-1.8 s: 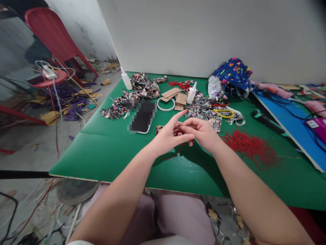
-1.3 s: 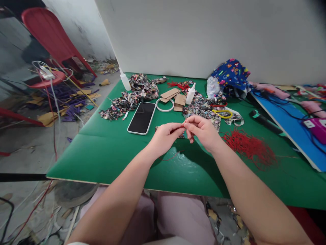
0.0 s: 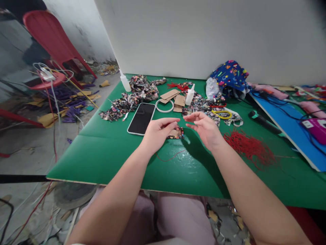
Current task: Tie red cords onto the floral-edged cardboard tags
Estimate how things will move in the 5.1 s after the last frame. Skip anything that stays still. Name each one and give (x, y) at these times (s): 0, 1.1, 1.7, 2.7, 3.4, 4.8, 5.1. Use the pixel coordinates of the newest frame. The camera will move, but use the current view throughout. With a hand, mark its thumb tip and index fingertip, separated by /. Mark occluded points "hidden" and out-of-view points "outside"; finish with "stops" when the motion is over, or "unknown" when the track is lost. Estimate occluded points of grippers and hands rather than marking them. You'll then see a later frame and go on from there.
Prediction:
red cord: (179, 123) (181, 127) (178, 129) (183, 129) (180, 128) (182, 129) (182, 126)
left hand: (178, 123)/(180, 120) (180, 128)/(180, 127) (178, 131)/(177, 116) (181, 129)/(181, 134) (180, 130)/(179, 136) (180, 129)/(186, 121) (181, 127)/(184, 124)
right hand: (193, 121)/(190, 118) (182, 126)/(180, 129) (182, 127)/(181, 130) (184, 126)/(183, 131) (182, 129)/(178, 129) (183, 127)/(181, 131) (183, 125)/(181, 128)

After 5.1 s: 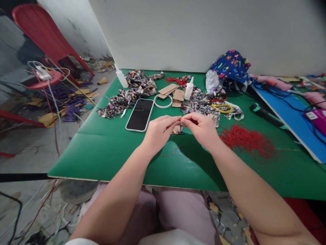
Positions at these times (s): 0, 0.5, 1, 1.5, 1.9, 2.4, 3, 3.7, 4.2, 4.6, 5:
red cord: (181, 120) (179, 121) (178, 122) (174, 125) (176, 129) (181, 125) (179, 122) (177, 129) (182, 125) (181, 121) (180, 121)
left hand: (179, 122)/(183, 119) (180, 122)/(178, 121) (179, 122)/(176, 121) (170, 122)/(170, 119) (190, 134)/(186, 115) (180, 126)/(185, 117) (175, 123)/(180, 123) (186, 131)/(184, 109) (181, 124)/(187, 118) (181, 122)/(185, 120) (181, 123)/(179, 121)
right hand: (182, 120)/(180, 123) (181, 121)/(179, 124) (181, 121)/(179, 124) (182, 122)/(180, 124) (180, 126)/(177, 130) (180, 125)/(179, 129) (183, 120)/(182, 123) (179, 127)/(179, 130) (181, 125)/(180, 131) (181, 123)/(180, 126) (182, 121)/(180, 123)

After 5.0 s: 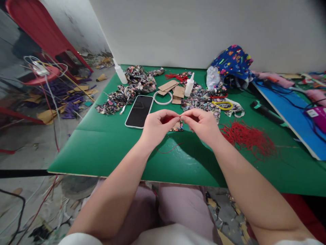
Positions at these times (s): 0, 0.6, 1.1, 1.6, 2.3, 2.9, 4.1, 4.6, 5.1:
red cord: (180, 117) (180, 117) (179, 116) (169, 119) (174, 124) (171, 119) (133, 97) (146, 108) (167, 116)
left hand: (181, 119)/(179, 118) (180, 118)/(178, 117) (171, 115)/(171, 114) (167, 117)/(166, 118) (172, 126)/(174, 126) (162, 117)/(162, 117) (130, 100)/(138, 98) (141, 108)/(148, 107) (158, 118)/(165, 119)
right hand: (182, 118)/(180, 119) (183, 117)/(180, 118) (184, 116)/(181, 118) (184, 113)/(180, 112) (174, 127)/(174, 131) (177, 120)/(177, 125) (153, 140)/(157, 143) (163, 121)/(162, 126) (177, 110)/(179, 113)

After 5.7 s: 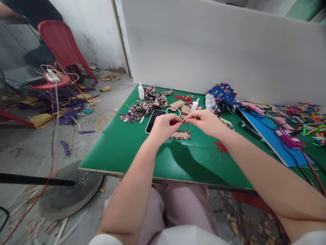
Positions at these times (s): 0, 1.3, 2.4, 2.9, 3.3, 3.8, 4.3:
red cord: (184, 121) (178, 118) (180, 118) (181, 117) (181, 117) (177, 116) (177, 116)
left hand: (182, 124)/(183, 123) (179, 121)/(179, 120) (180, 120)/(180, 119) (181, 119)/(181, 118) (179, 121)/(180, 120) (177, 115)/(176, 116) (177, 116)/(177, 116)
right hand: (186, 120)/(184, 123) (181, 118)/(179, 119) (181, 116)/(181, 119) (180, 111)/(190, 123) (179, 110)/(188, 124) (181, 114)/(180, 119) (180, 115)/(180, 121)

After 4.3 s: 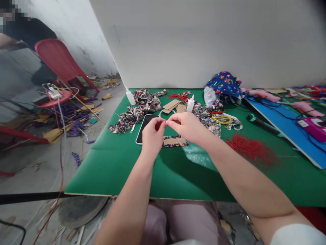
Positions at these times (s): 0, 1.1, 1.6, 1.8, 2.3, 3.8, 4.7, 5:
left hand: (166, 123)/(167, 123) (166, 118)/(165, 119) (167, 119)/(167, 120) (168, 119)/(168, 120) (169, 120)/(168, 121) (161, 119)/(162, 118) (164, 118)/(167, 118) (165, 120)/(166, 119)
right hand: (168, 122)/(169, 129) (166, 125)/(167, 125) (170, 123)/(171, 125) (171, 124)/(173, 126) (173, 124)/(174, 127) (174, 128)/(166, 123) (180, 128)/(166, 121) (181, 125)/(168, 120)

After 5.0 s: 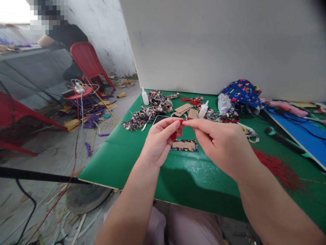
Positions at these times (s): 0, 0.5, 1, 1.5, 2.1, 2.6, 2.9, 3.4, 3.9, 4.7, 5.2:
red cord: (181, 125) (182, 125) (177, 121) (182, 122) (199, 146) (207, 158) (203, 154) (202, 150) (192, 141) (199, 132) (182, 121)
left hand: (181, 123)/(182, 121) (180, 121)/(180, 122) (175, 118)/(176, 118) (178, 120)/(178, 120) (188, 147)/(200, 153) (199, 161)/(210, 167) (194, 154)/(205, 159) (191, 148)/(203, 151) (188, 133)/(195, 138) (189, 137)/(195, 134) (177, 122)/(177, 120)
right hand: (197, 129)/(184, 122) (196, 125)/(191, 125) (189, 132)/(178, 121) (189, 123)/(182, 123) (202, 137)/(198, 138) (208, 140)/(201, 147) (207, 136)/(201, 143) (208, 131)/(201, 136) (204, 139)/(197, 146) (211, 127)/(207, 136) (196, 133)/(181, 127)

